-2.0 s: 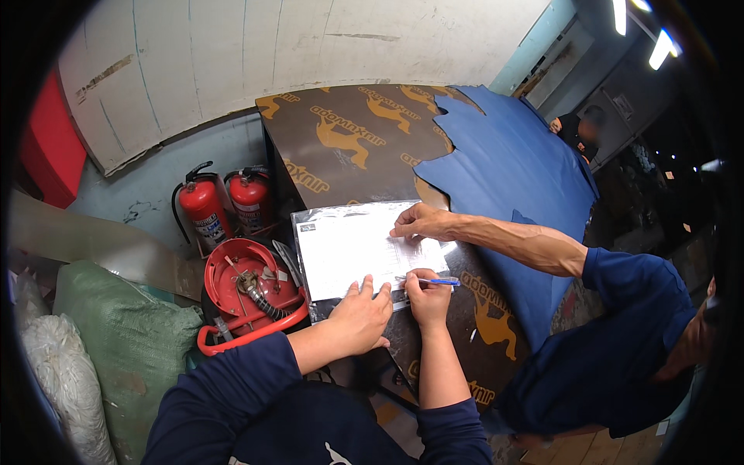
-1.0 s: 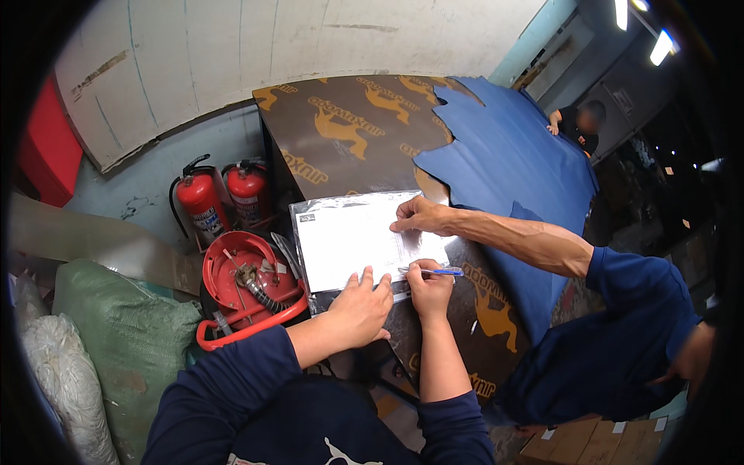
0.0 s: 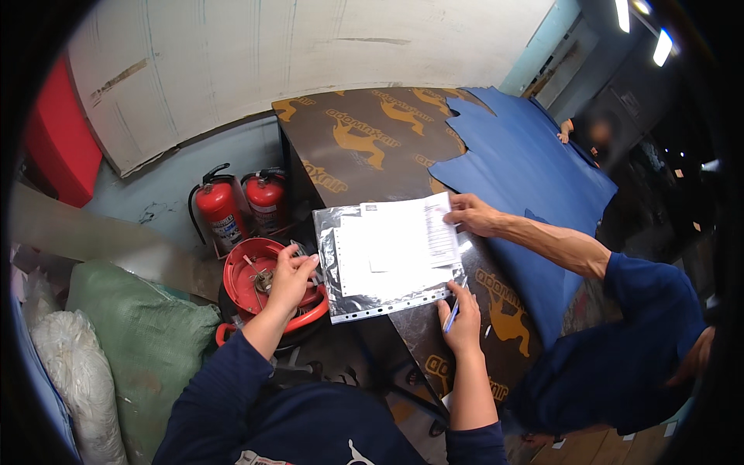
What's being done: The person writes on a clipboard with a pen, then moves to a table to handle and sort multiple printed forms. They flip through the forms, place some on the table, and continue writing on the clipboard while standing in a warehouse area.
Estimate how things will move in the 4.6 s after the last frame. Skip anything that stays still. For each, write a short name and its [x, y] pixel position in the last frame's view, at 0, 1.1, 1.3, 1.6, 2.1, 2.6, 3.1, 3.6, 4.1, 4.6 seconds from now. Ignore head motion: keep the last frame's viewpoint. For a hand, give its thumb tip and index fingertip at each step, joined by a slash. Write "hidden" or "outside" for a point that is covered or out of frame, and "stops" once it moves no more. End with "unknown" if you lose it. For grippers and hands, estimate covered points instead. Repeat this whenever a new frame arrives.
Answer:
blue ballpoint pen: [451, 316] [445, 247] [449, 246] [538, 322] [561, 350] [495, 306] [445, 316] [378, 365] [292, 441] outside
clear plastic document sleeve: [378, 265] [255, 239] [252, 225] [344, 189] [403, 259] [429, 256] stops
stack of printed forms: [386, 262] [396, 247] [394, 261] [476, 273] [506, 269] [397, 273] [335, 337] [273, 389] [222, 426] [157, 453]
left hand: [318, 258]/[304, 247] [212, 258]/[214, 252] [217, 238]/[221, 231] [283, 183]/[289, 176] [386, 217]/[364, 188] [331, 301]/[344, 293] [292, 405]/[295, 385] outside/[250, 449] outside outside
right hand: [447, 301]/[453, 287] [428, 256]/[456, 246] [436, 257]/[452, 246] [517, 301]/[527, 290] [540, 321]/[560, 299] [462, 294]/[465, 265] [407, 321]/[393, 301] [328, 378]/[315, 360] [242, 437]/[234, 420] [140, 462]/[141, 455]

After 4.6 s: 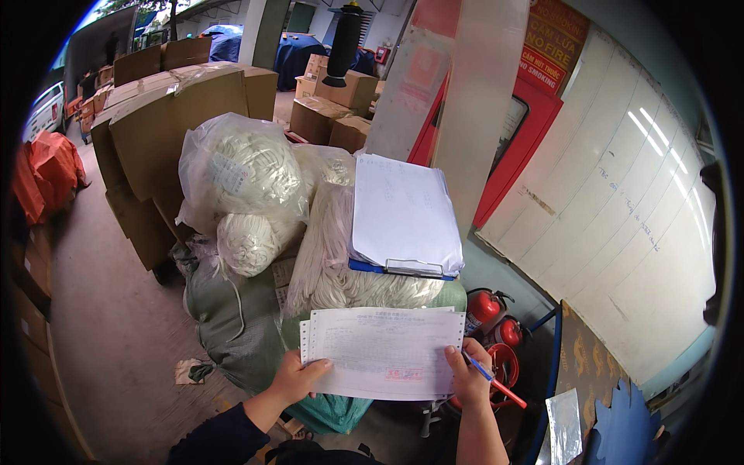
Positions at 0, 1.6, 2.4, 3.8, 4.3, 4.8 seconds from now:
blue ballpoint pen: [478, 366] [476, 261] [470, 266] stops
stack of printed forms: [384, 353] [407, 240] [405, 246] [404, 246] [401, 246] [401, 253]
left hand: [328, 362]/[334, 362] [362, 234]/[354, 237] [360, 238]/[360, 246] [362, 239]/[364, 246] [359, 237]/[360, 245] [349, 215]/[341, 214]
right hand: [448, 350]/[448, 349] [465, 244]/[471, 246] [457, 251]/[465, 251] stops

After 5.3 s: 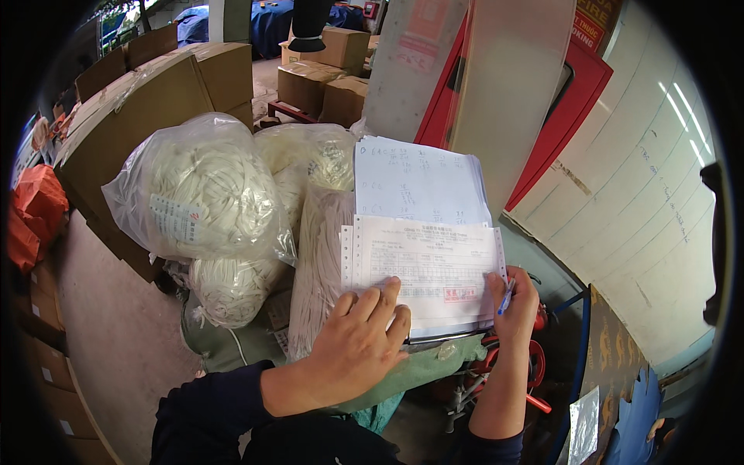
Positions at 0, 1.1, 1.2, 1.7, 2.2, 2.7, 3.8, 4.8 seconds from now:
left hand: [398, 358]/[402, 313] [402, 351]/[404, 307] [402, 352]/[403, 308] [403, 358]/[404, 308] [404, 360]/[403, 307] [410, 359]/[403, 308] [405, 349]/[386, 276] [401, 343]/[386, 275]

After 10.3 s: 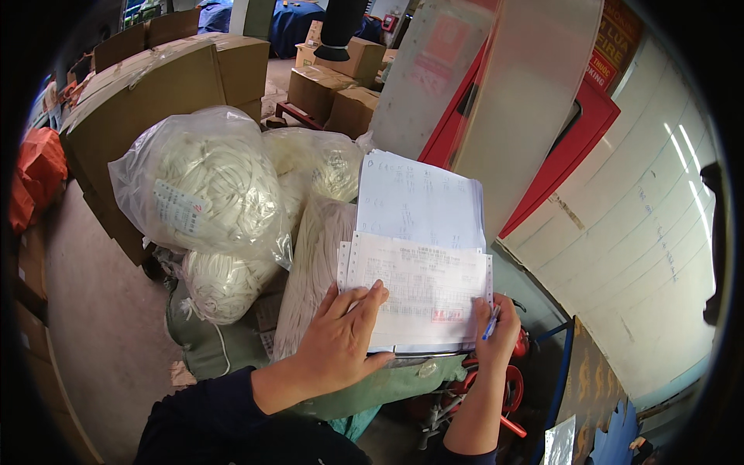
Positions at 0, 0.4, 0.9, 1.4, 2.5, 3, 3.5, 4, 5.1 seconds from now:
blue ballpoint pen: [492, 323] [490, 324] [487, 324] [489, 323] [488, 324] [488, 324] [487, 322] [487, 323] [505, 309]
stack of printed forms: [416, 293] [415, 294] [416, 294] [417, 294] [416, 294] [417, 295] [416, 296] [416, 296] [333, 286]
left hand: [386, 358]/[381, 287] [388, 359]/[399, 300] [391, 367]/[401, 301] [384, 372]/[395, 305] [383, 371]/[394, 303] [381, 371]/[398, 310] [391, 367]/[398, 314] [388, 367]/[397, 313] [414, 387]/[424, 342]
right hand: [481, 299]/[488, 300] [480, 300]/[489, 299] [480, 301]/[485, 304] [479, 301]/[489, 299] [479, 300]/[488, 297] [481, 300]/[486, 301] [479, 300]/[486, 300] [479, 300]/[485, 302] [506, 275]/[507, 283]

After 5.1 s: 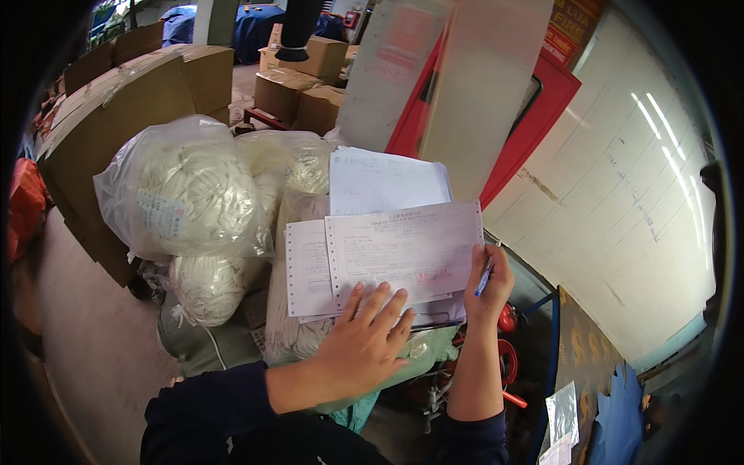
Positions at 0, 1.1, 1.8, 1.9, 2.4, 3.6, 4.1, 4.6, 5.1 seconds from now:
blue ballpoint pen: [484, 279] [520, 312] [528, 318] [519, 307] [514, 280] [491, 298] stops
stack of printed forms: [314, 270] [377, 199] [384, 213] [389, 200] [361, 193] stops
printed form with red stamp: [405, 256] [432, 268] [448, 298] [436, 292] [393, 269] [383, 269] stops
left hand: [404, 362]/[408, 316] [366, 230]/[363, 219] [361, 250]/[370, 235] [371, 232]/[378, 214] [401, 331]/[410, 311] [422, 332]/[426, 315] stops
right hand: [480, 246]/[482, 254] [504, 278]/[496, 282] [503, 298]/[500, 299] [496, 292]/[493, 293] [506, 250]/[511, 235] [458, 286]/[457, 289] stops

